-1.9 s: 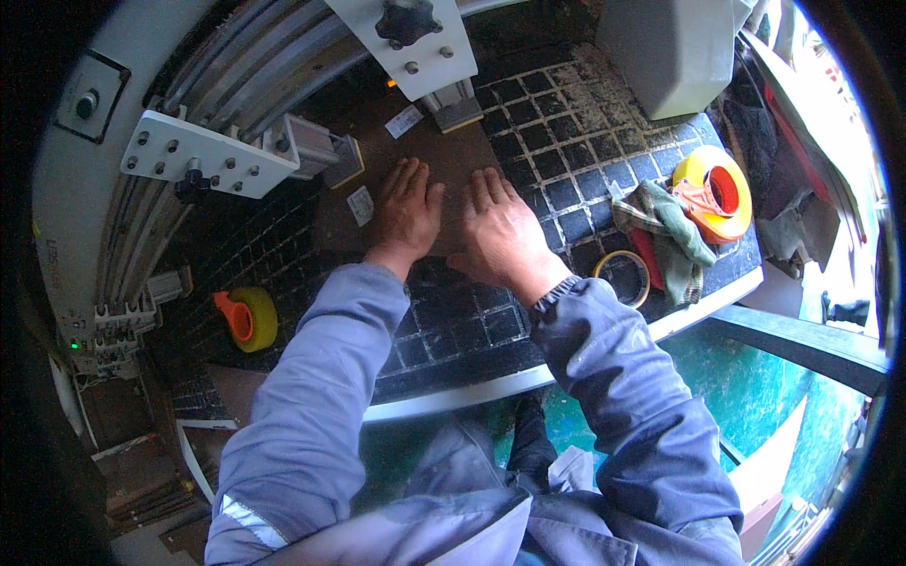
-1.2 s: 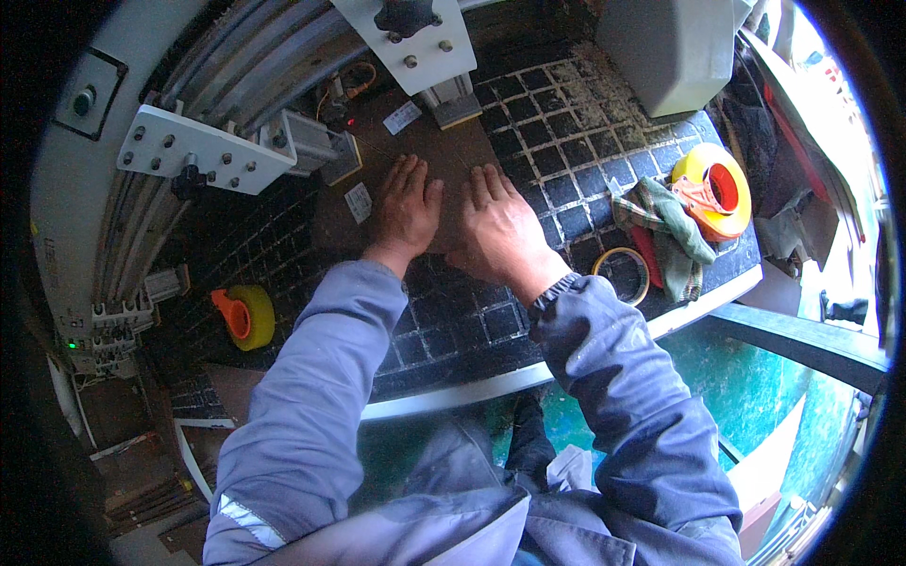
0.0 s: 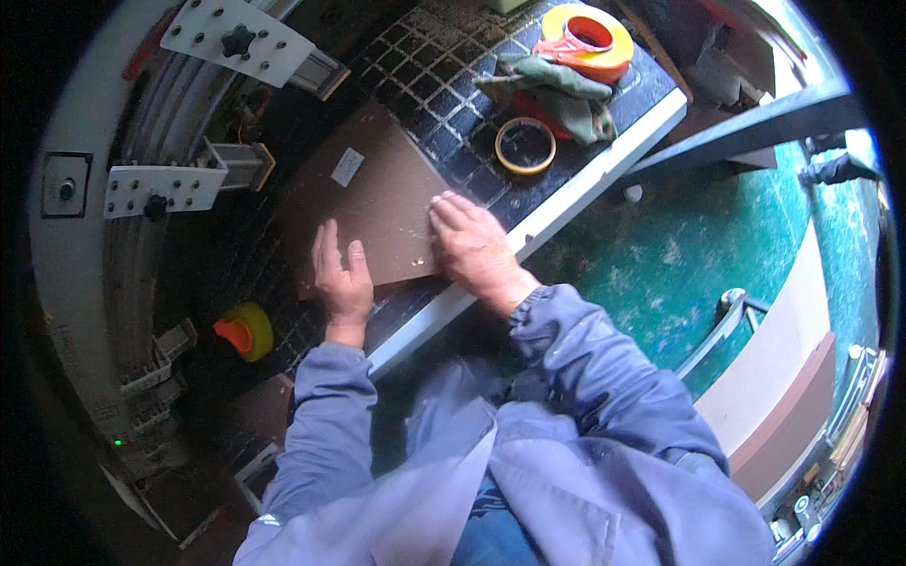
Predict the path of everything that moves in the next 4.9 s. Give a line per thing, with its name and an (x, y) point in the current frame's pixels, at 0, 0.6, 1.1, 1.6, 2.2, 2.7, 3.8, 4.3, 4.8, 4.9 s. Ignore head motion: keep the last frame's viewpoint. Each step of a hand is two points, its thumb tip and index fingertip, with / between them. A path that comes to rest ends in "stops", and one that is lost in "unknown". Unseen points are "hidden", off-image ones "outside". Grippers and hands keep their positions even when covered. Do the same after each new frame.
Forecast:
brown wedge-shaped wooden panel with white label and yellow tape: (382, 184) (429, 201) (387, 264) (416, 297) (431, 329) (476, 305) (273, 419) (257, 433) stops
left hand: (353, 247)/(331, 224) (399, 332)/(384, 302) (377, 269)/(388, 246) (413, 295)/(410, 248) (351, 311)/(350, 247) (350, 344)/(309, 317) (278, 373)/(283, 342) (313, 384)/(313, 362) (327, 392)/(316, 367) (328, 396)/(313, 372)
right hand: (440, 239)/(433, 210) (488, 263)/(503, 250) (505, 316)/(499, 296) (561, 313)/(551, 296) (512, 310)/(504, 285) (546, 330)/(536, 302) (390, 301)/(373, 334) (438, 309)/(425, 316) (463, 318)/(450, 319) (463, 318)/(452, 318)

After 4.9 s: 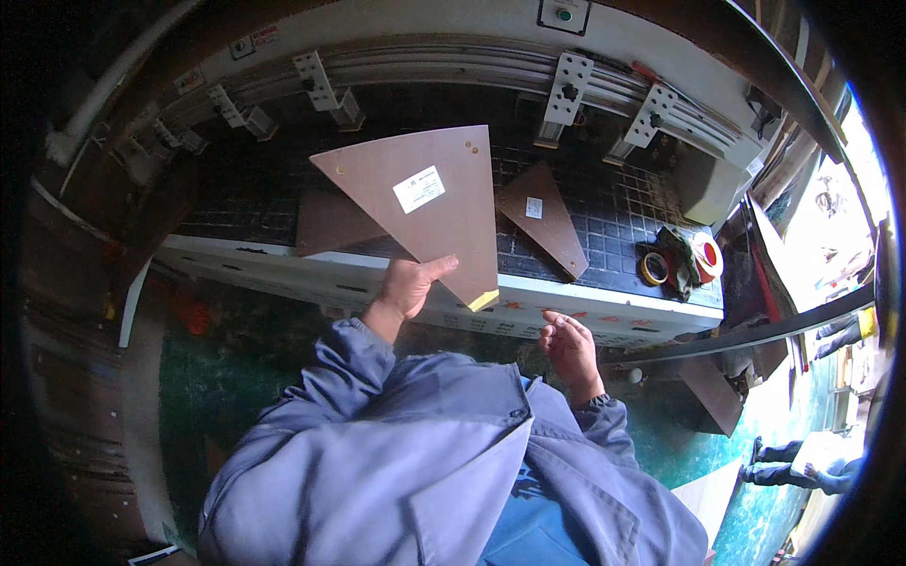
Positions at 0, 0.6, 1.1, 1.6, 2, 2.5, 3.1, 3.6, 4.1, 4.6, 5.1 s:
brown wedge-shaped wooden panel with white label and yellow tape: (436, 202) (422, 218) (466, 231) (261, 210) (244, 214) (256, 217) stops
plain brown wedge-shaped wooden panel: (333, 224) (333, 224) (333, 224) (333, 224) (333, 224) (333, 224) (371, 243) (378, 253) (417, 240) (539, 244) (557, 272)
left hand: (451, 260)/(451, 239) (434, 272)/(437, 245) (465, 298)/(469, 284) (248, 232)/(256, 237) (230, 221)/(236, 231) (272, 218)/(255, 216) (350, 243)/(321, 229) (337, 264)/(333, 262) (380, 248)/(376, 226) (487, 191)/(503, 201) (534, 143)/(538, 152)
right hand: (559, 318)/(548, 314) (506, 325)/(500, 299) (477, 328)/(469, 324) (480, 378)/(481, 379) (449, 342)/(451, 339) (444, 300)/(448, 295) (437, 299)/(442, 275) (437, 274)/(441, 243) (476, 297)/(490, 237) (550, 330)/(586, 266) (586, 345)/(613, 280)

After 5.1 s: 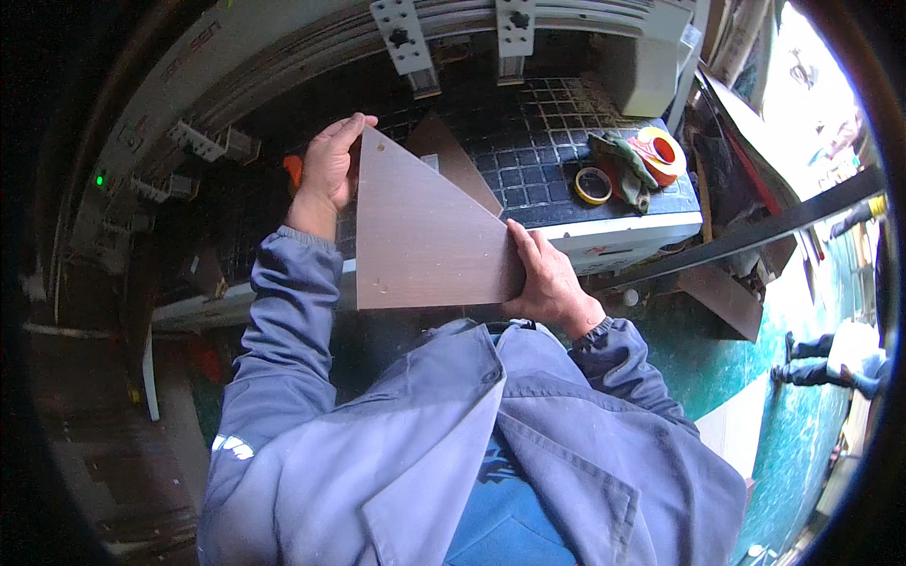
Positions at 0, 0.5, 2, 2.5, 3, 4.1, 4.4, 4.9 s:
brown wedge-shaped wooden panel with white label: (452, 160) hidden (425, 230) (424, 231) (430, 237) (552, 185) (540, 165) (533, 162)
plain brown wedge-shaped wooden panel: (420, 238) (477, 198) (492, 132) (476, 136) (476, 136) (476, 136) (473, 131) (469, 138)
left hand: (356, 112)/(371, 118) (413, 170)/(412, 154) (429, 282)/(420, 227) (412, 281)/(414, 260) (406, 263)/(386, 224) (472, 220)/(469, 187) (483, 201)/(473, 155) (473, 214)/(469, 157)
right hand: (506, 301)/(513, 219) (513, 288)/(547, 227) (482, 187)/(531, 160) (447, 257)/(467, 199) (482, 288)/(473, 228) (567, 159)/(574, 146) (552, 137)/(558, 125) (533, 205)/(543, 142)

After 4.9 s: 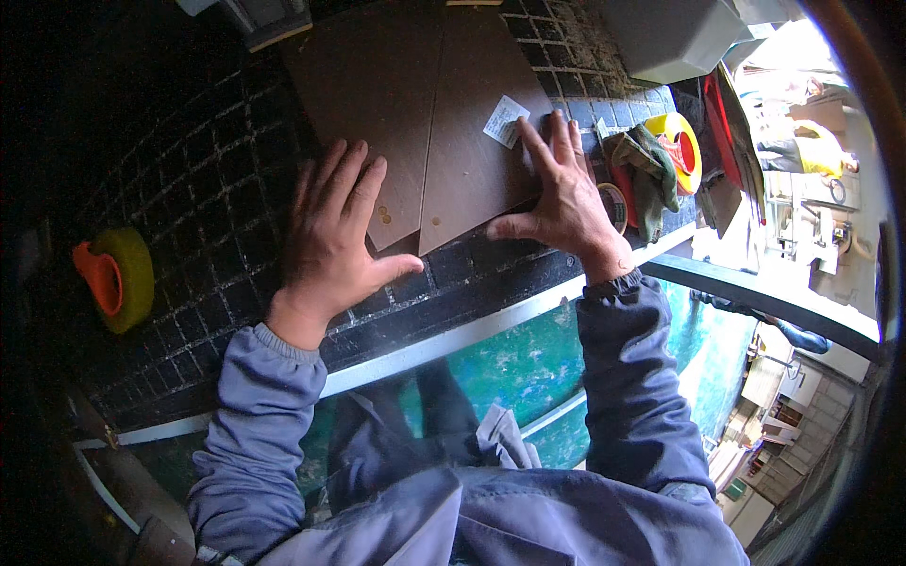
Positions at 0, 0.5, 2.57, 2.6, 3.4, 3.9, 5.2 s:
brown wedge-shaped wooden panel with white label: (481, 134) (492, 139) (469, 91) (470, 91) (457, 91) (453, 79) (458, 83)
plain brown wedge-shaped wooden panel: (375, 113) (377, 105) (364, 84) (365, 84) (368, 80) (363, 64) (364, 66)
left hand: (398, 260)/(382, 161) (401, 264)/(395, 168) (358, 204)/(349, 104) (356, 204)/(348, 104) (342, 194)/(338, 97) (408, 138)/(373, 78) (441, 127)/(417, 67)
right hand: (496, 230)/(521, 118) (512, 227)/(507, 132) (485, 162)/(481, 76) (484, 162)/(481, 76) (465, 161)/(471, 73) (457, 158)/(466, 73) (457, 160)/(469, 77)

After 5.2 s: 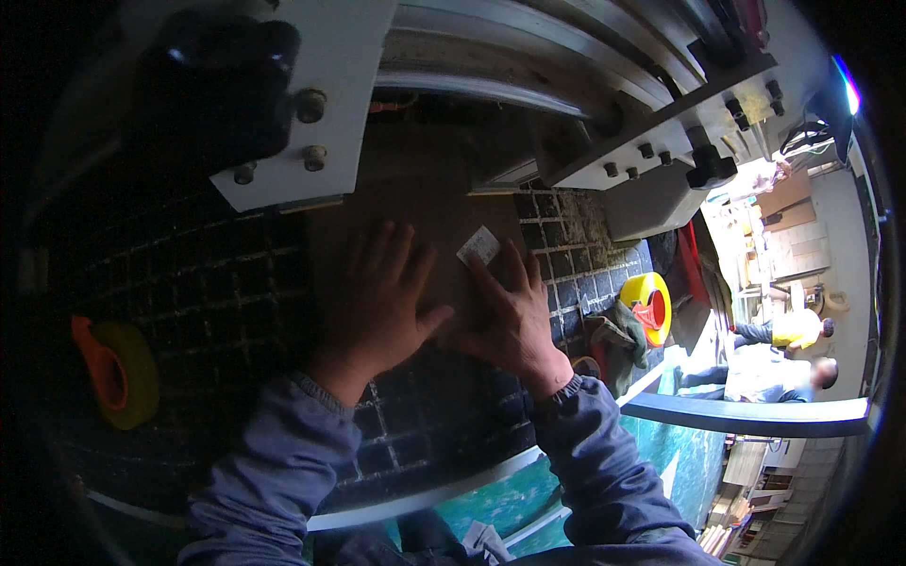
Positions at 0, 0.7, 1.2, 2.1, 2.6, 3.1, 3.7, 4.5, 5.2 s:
brown wedge-shaped wooden panel with white label: (460, 262) (457, 262) (476, 265) (436, 280) (461, 258) (481, 258) (457, 254) (448, 249) (449, 249)
plain brown wedge-shaped wooden panel: (377, 233) (375, 227) (372, 212) (366, 225) (378, 211) (377, 206) (383, 209) (383, 202) (382, 200)
left hand: (443, 308)/(426, 246) (430, 301)/(421, 241) (416, 289)/(411, 240) (423, 289)/(416, 241) (425, 286)/(419, 238) (421, 282)/(418, 237) (407, 280)/(406, 238) stops
right hand: (452, 335)/(471, 259) (443, 331)/(468, 252) (486, 331)/(514, 277) unknown

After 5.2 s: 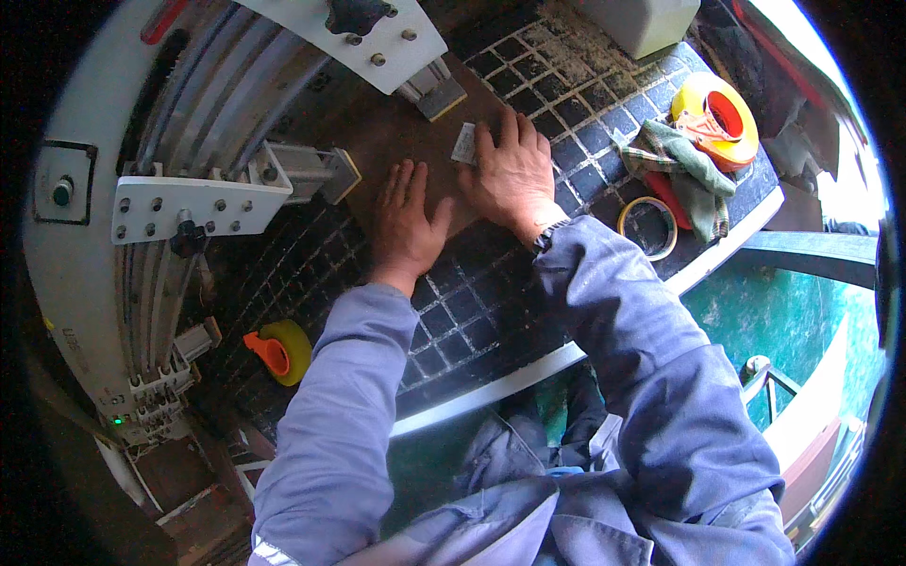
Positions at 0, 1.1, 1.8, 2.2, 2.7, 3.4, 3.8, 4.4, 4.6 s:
brown wedge-shaped wooden panel with white label: (459, 157) (458, 157) (459, 157) (459, 157) (461, 157) (462, 157) (467, 172) (525, 301) (529, 300)
plain brown wedge-shaped wooden panel: (388, 154) (388, 154) (389, 154) (388, 154) (389, 157) (389, 158) (390, 170) (421, 248) (421, 238)
left hand: (447, 201)/(422, 165) (448, 202)/(422, 167) (447, 203)/(422, 164) (447, 202)/(422, 165) (449, 201)/(423, 168) (450, 199)/(424, 166) (455, 211)/(430, 175) (433, 361)/(388, 327) (408, 348)/(379, 315)
right hand: (468, 165)/(484, 119) (467, 165)/(484, 120) (466, 167)/(483, 122) (466, 167)/(484, 123) (467, 164)/(486, 122) (469, 162)/(487, 118) (473, 181)/(496, 134) (546, 354)/(578, 302) (563, 359)/(608, 306)

